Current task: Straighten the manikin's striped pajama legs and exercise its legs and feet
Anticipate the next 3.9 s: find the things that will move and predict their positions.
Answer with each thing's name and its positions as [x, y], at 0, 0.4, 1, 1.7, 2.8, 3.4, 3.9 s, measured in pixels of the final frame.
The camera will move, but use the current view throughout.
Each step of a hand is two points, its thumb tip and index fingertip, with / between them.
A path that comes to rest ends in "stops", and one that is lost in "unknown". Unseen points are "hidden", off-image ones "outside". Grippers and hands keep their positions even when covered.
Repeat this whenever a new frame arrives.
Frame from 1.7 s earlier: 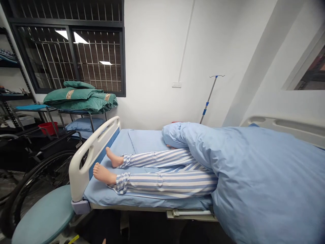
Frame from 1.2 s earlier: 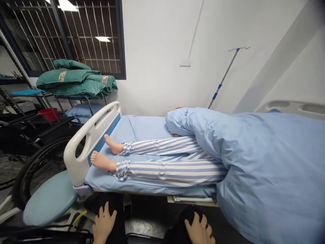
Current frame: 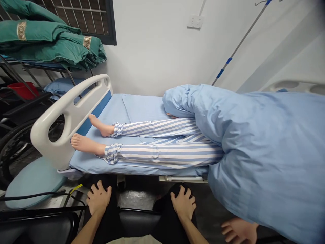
right hand: [176, 192]/[182, 187] [173, 193]/[174, 181] [163, 191]/[168, 177] [167, 194]/[171, 179] [168, 195]/[170, 179] [174, 197]/[170, 179] [164, 195]/[164, 185]

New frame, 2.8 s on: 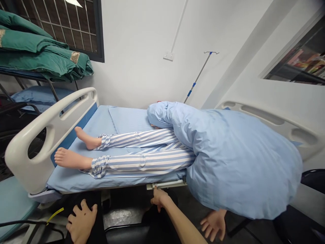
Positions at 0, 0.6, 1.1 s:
right hand: [155, 202]/[156, 186] [160, 203]/[156, 187] [152, 203]/[151, 194]

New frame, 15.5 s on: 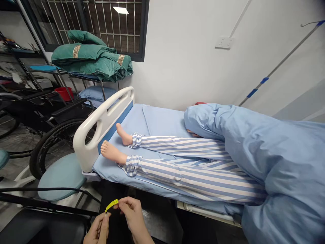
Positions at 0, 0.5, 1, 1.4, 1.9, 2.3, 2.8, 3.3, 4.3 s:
black cable with yellow tag: [111, 205] [103, 203] [96, 201] hidden hidden hidden hidden hidden hidden
right hand: [119, 201]/[116, 205] [138, 210]/[136, 215] [150, 193]/[151, 203] [142, 159]/[145, 167] [147, 130]/[147, 134] [155, 126]/[155, 131] [174, 130]/[173, 135] [199, 130]/[198, 135] [172, 131]/[170, 135]

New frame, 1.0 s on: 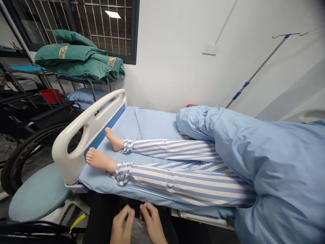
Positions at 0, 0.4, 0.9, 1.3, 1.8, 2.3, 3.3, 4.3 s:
right hand: [141, 204]/[142, 217] [132, 166]/[135, 175] [138, 134]/[138, 138] [146, 129]/[147, 135] [166, 133]/[165, 139] [190, 132]/[189, 137] [164, 134]/[162, 138] [174, 132]/[171, 137]

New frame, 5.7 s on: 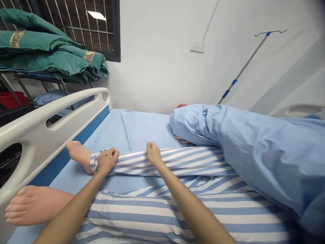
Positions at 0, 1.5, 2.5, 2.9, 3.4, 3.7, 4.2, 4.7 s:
left hand: [115, 152]/[114, 157] [173, 142]/[172, 149] [169, 150]/[167, 158] [106, 188]/[99, 202] [98, 196]/[99, 200] [94, 198]/[97, 200] [103, 192]/[102, 204] [151, 191]/[147, 206]
right hand: [149, 142]/[148, 147] [181, 137]/[180, 145] [198, 145]/[194, 146] [194, 147]/[192, 148] [106, 194]/[106, 207] [97, 200]/[93, 212] [111, 188]/[111, 207] [159, 203]/[156, 220]

